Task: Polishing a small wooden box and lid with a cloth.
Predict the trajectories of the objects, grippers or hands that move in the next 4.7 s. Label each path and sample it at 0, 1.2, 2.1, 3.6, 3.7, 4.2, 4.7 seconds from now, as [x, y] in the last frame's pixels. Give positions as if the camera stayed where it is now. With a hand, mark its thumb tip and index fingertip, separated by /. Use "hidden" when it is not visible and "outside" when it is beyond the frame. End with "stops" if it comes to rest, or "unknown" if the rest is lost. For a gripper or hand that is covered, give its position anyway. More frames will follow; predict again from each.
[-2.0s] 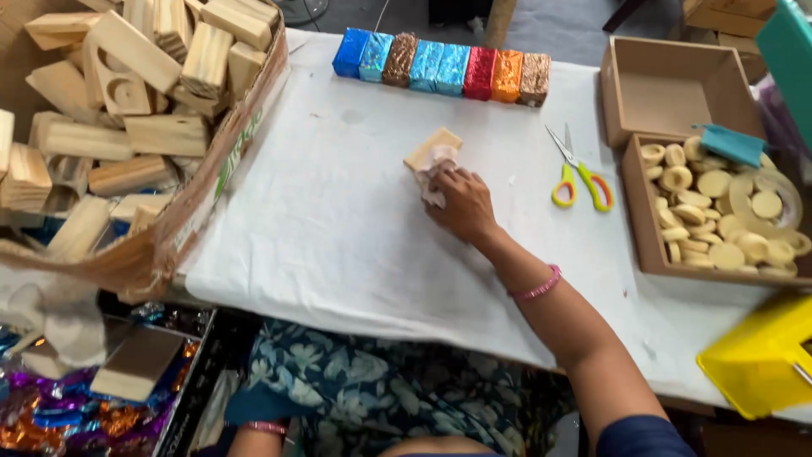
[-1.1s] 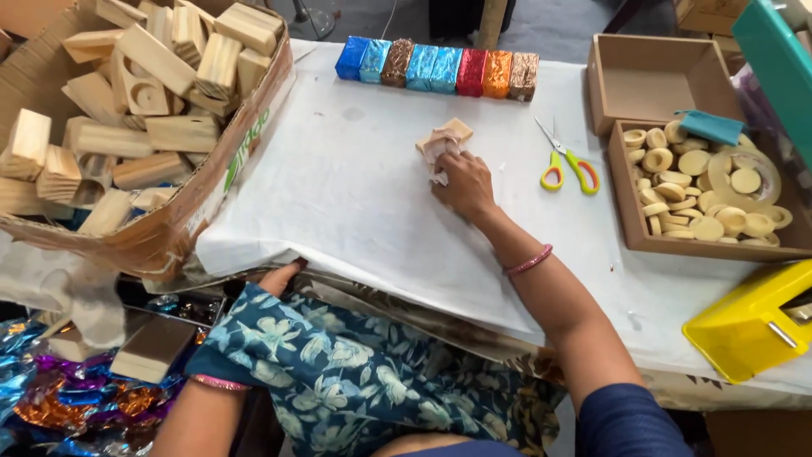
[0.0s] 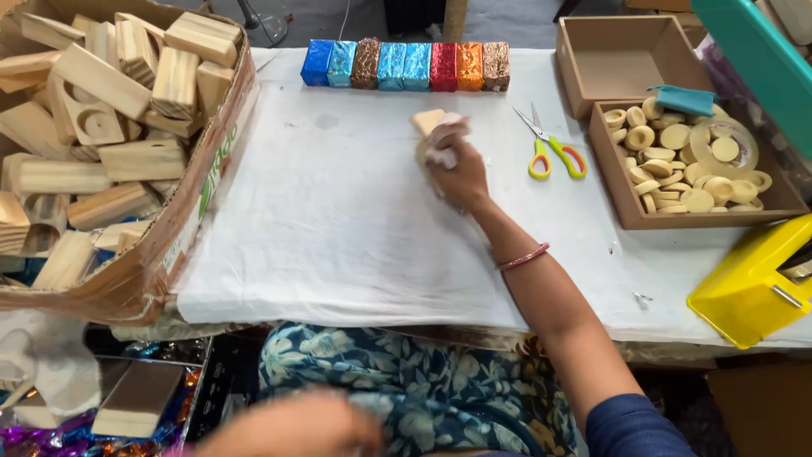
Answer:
small wooden box with swivel lid: [429, 133] [419, 127] [436, 117] [400, 151] [403, 148] [434, 125] [426, 133]
pale pink polishing cloth: [444, 143] [440, 143] [465, 125] [420, 141] [425, 138] [455, 134] [448, 148]
left hand: [347, 389]/[358, 374] [398, 124]/[423, 125] [466, 204]/[450, 173] [478, 362]/[499, 382] [491, 384]/[503, 390] [446, 178]/[428, 170] [414, 142]/[432, 149]
right hand: [428, 164]/[437, 148] [428, 154]/[434, 145] [433, 159]/[439, 145] [435, 176]/[427, 165] [437, 175]/[429, 164] [438, 152]/[455, 150] [427, 177]/[430, 152]

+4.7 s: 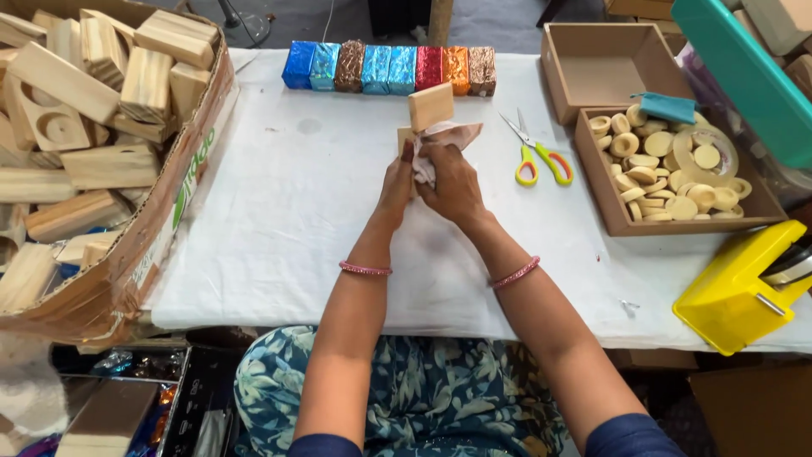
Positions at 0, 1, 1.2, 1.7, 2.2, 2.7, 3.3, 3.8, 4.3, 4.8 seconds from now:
small wooden box with swivel lid: [419, 131] [409, 138] [407, 133] [402, 130] [399, 130] [430, 143] [415, 141] [420, 143] [402, 120] [427, 114]
pale pink polishing cloth: [441, 146] [420, 183] [426, 170] [427, 149] [425, 150] [488, 150] [468, 131] [442, 185] [424, 163] [426, 138]
left hand: [406, 140]/[425, 147] [392, 135]/[409, 145] [391, 137]/[413, 146] [378, 133]/[400, 130] [385, 133]/[410, 131] [414, 140]/[440, 147] [393, 137]/[417, 133] [408, 138]/[415, 119] [383, 130]/[395, 115] [403, 143]/[415, 134]
right hand: [420, 177]/[424, 151] [402, 189]/[412, 170] [410, 181]/[418, 166] [415, 202]/[405, 187] [415, 209]/[414, 183] [471, 162]/[479, 149] [464, 143]/[469, 117] [435, 150]/[429, 142] [412, 191]/[413, 164] [418, 177]/[421, 153]

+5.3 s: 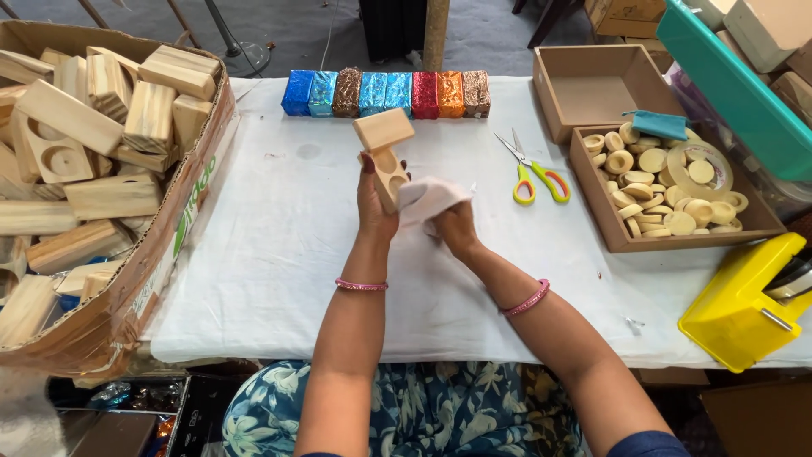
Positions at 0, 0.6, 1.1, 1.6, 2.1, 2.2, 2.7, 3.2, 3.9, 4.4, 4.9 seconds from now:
small wooden box with swivel lid: [387, 159] [415, 162] [410, 142] [436, 167] [414, 146] [420, 156] [414, 161] [431, 165] [414, 166] [407, 162] [415, 165]
pale pink polishing cloth: [429, 198] [446, 187] [434, 176] [449, 212] [436, 178] [442, 191] [471, 142] [502, 145] [459, 171] [445, 187] [452, 168]
left hand: [364, 158]/[385, 150] [392, 158]/[413, 155] [393, 160]/[403, 143] [429, 173]/[428, 151] [403, 160]/[405, 148] [412, 164]/[411, 149] [401, 160]/[406, 148] [417, 160]/[424, 149] [395, 163]/[415, 161] [406, 168]/[391, 152] [421, 174]/[405, 157]
right hand: [429, 200]/[424, 191] [438, 187]/[441, 164] [427, 206]/[419, 186] [442, 191]/[433, 198] [418, 220]/[418, 200] [419, 220]/[419, 204] [439, 187]/[437, 161] [480, 165]/[488, 141] [449, 191]/[446, 176] [437, 197]/[432, 186] [445, 190]/[443, 172]

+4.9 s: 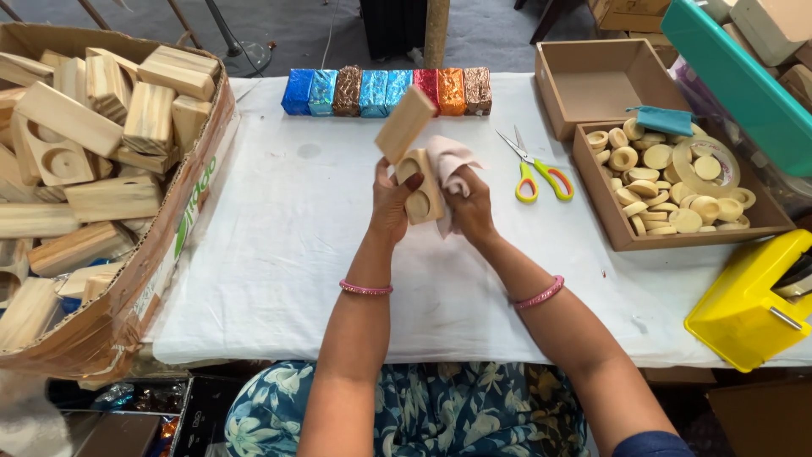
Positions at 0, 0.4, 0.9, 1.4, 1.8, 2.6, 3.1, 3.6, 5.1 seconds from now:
small wooden box with swivel lid: [414, 163] [429, 167] [431, 172] [416, 176] [418, 173] [424, 171] [418, 168] [420, 167] [374, 154]
pale pink polishing cloth: [450, 165] [465, 156] [463, 159] [448, 168] [448, 173] [475, 176] [473, 177] [464, 174] [388, 187]
left hand: [419, 172]/[403, 155] [436, 183]/[424, 165] [437, 193]/[426, 152] [438, 196]/[423, 151] [436, 194]/[427, 154] [440, 193]/[436, 158] [433, 181]/[417, 158] [411, 159]/[422, 157] [341, 160]/[387, 143]
right hand: [444, 188]/[442, 170] [451, 186]/[446, 173] [443, 192]/[442, 178] [441, 195]/[432, 182] [445, 194]/[440, 172] [442, 195]/[445, 181] [447, 197]/[445, 182] [458, 180]/[455, 163] [407, 218]/[395, 208]

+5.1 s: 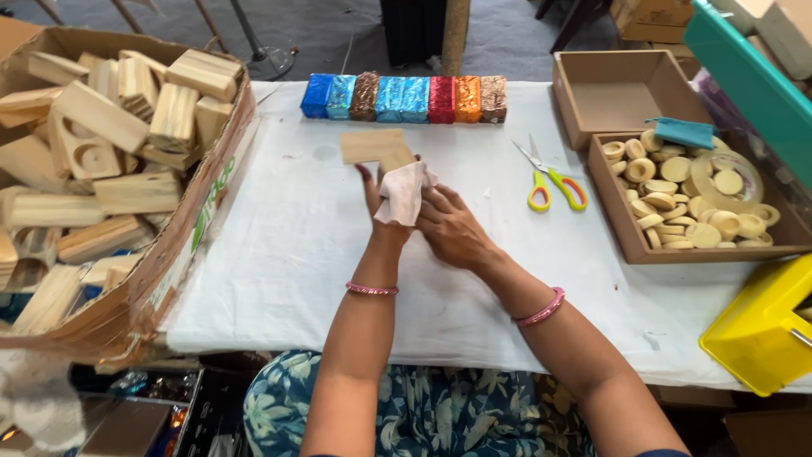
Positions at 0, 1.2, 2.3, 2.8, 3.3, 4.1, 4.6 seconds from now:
small wooden box with swivel lid: [391, 160] [430, 164] [446, 169] [453, 187] [457, 189] [454, 190] [453, 195]
pale pink polishing cloth: [403, 193] [454, 184] [474, 178] [511, 151] [512, 147] [509, 152] [504, 152]
left hand: [358, 165]/[404, 149] [413, 166]/[421, 155] [438, 169]/[438, 159] [443, 168]/[461, 175] [444, 167]/[467, 186] stops
right hand: [421, 225]/[410, 214] [437, 200]/[443, 181] [444, 203]/[446, 195] [476, 173]/[487, 150] [483, 174]/[483, 154] [468, 182]/[472, 160] [459, 186]/[474, 153]

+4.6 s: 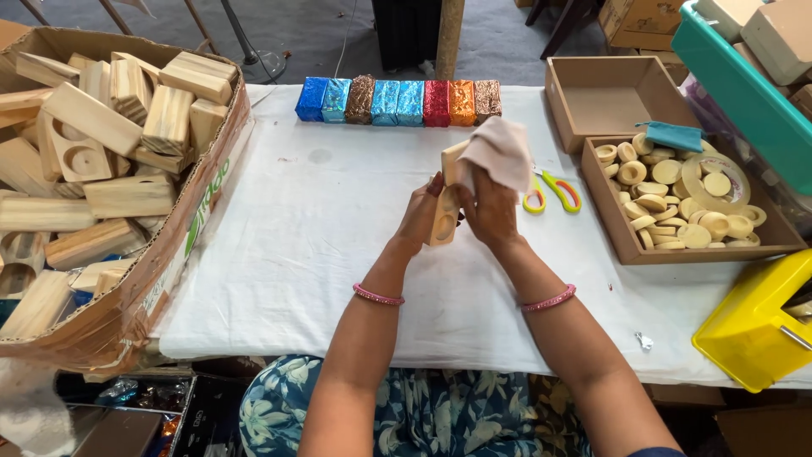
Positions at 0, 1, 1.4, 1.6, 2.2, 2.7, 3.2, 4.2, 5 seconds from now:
small wooden box with swivel lid: [448, 197] [439, 193] [407, 158] [404, 165] [422, 176] [404, 170] [414, 170] [439, 184] [413, 173]
pale pink polishing cloth: [499, 154] [490, 159] [432, 195] [428, 203] [450, 169] [445, 183] [458, 187] [476, 166] [448, 182]
left hand: [439, 174]/[459, 188] [423, 170]/[451, 180] [386, 163]/[416, 163] [378, 166]/[413, 166] [391, 165]/[419, 161] [372, 168]/[400, 156] [380, 167]/[413, 160] [413, 172]/[450, 178] [396, 165]/[425, 168]
right hand: [454, 188]/[469, 156] [453, 188]/[457, 163] [429, 229]/[417, 222] [435, 231]/[433, 231] [448, 199]/[444, 191] [433, 209]/[430, 197] [442, 204]/[446, 200] [459, 185]/[461, 163] [427, 209]/[440, 165]

